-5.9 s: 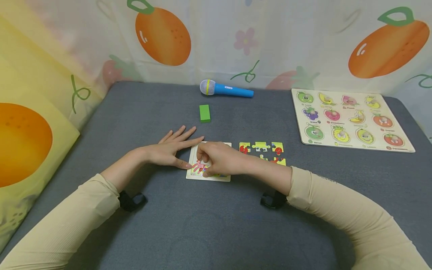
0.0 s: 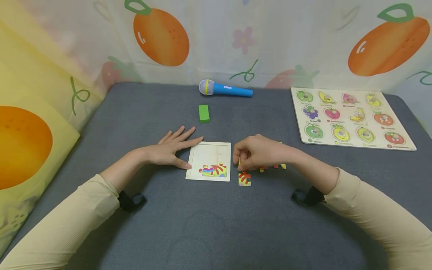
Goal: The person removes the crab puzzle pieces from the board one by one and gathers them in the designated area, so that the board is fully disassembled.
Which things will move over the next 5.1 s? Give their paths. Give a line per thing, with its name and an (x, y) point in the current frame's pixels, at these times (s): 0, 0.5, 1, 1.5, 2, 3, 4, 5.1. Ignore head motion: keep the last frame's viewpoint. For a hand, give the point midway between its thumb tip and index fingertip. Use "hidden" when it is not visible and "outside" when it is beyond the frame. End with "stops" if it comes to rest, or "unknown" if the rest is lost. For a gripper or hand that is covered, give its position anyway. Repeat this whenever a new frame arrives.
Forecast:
puzzle piece with rainbow stripes: (208, 171) (208, 171) (208, 171) (208, 171) (208, 171) (208, 171) (207, 170) (227, 161)
right hand: (234, 168) (219, 167) (208, 169) (205, 172) (205, 173) (205, 171) (204, 164) (227, 157)

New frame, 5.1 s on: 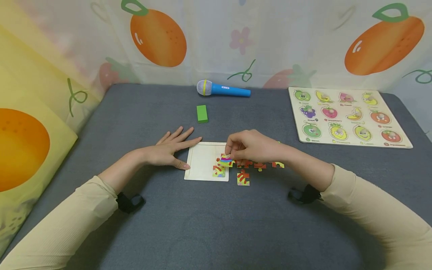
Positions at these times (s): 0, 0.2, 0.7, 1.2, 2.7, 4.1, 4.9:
puzzle piece with rainbow stripes: (225, 161) (233, 161) (251, 164) (261, 174) (261, 179) stops
right hand: (225, 157) (233, 157) (250, 160) (260, 169) (259, 171) (215, 169) (215, 171)

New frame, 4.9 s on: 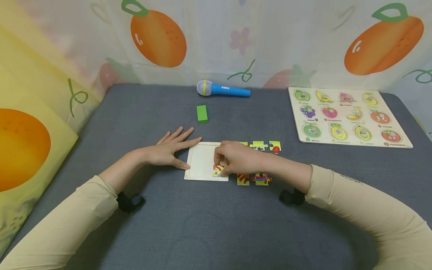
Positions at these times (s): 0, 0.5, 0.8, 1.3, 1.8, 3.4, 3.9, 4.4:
corner puzzle piece with crab legs and blue patch: (219, 170) (218, 169) (218, 169) (219, 169) (226, 165) (279, 174) (280, 178) (279, 178)
right hand: (215, 171) (214, 170) (215, 170) (214, 170) (222, 160) (273, 169) (274, 172) (274, 173)

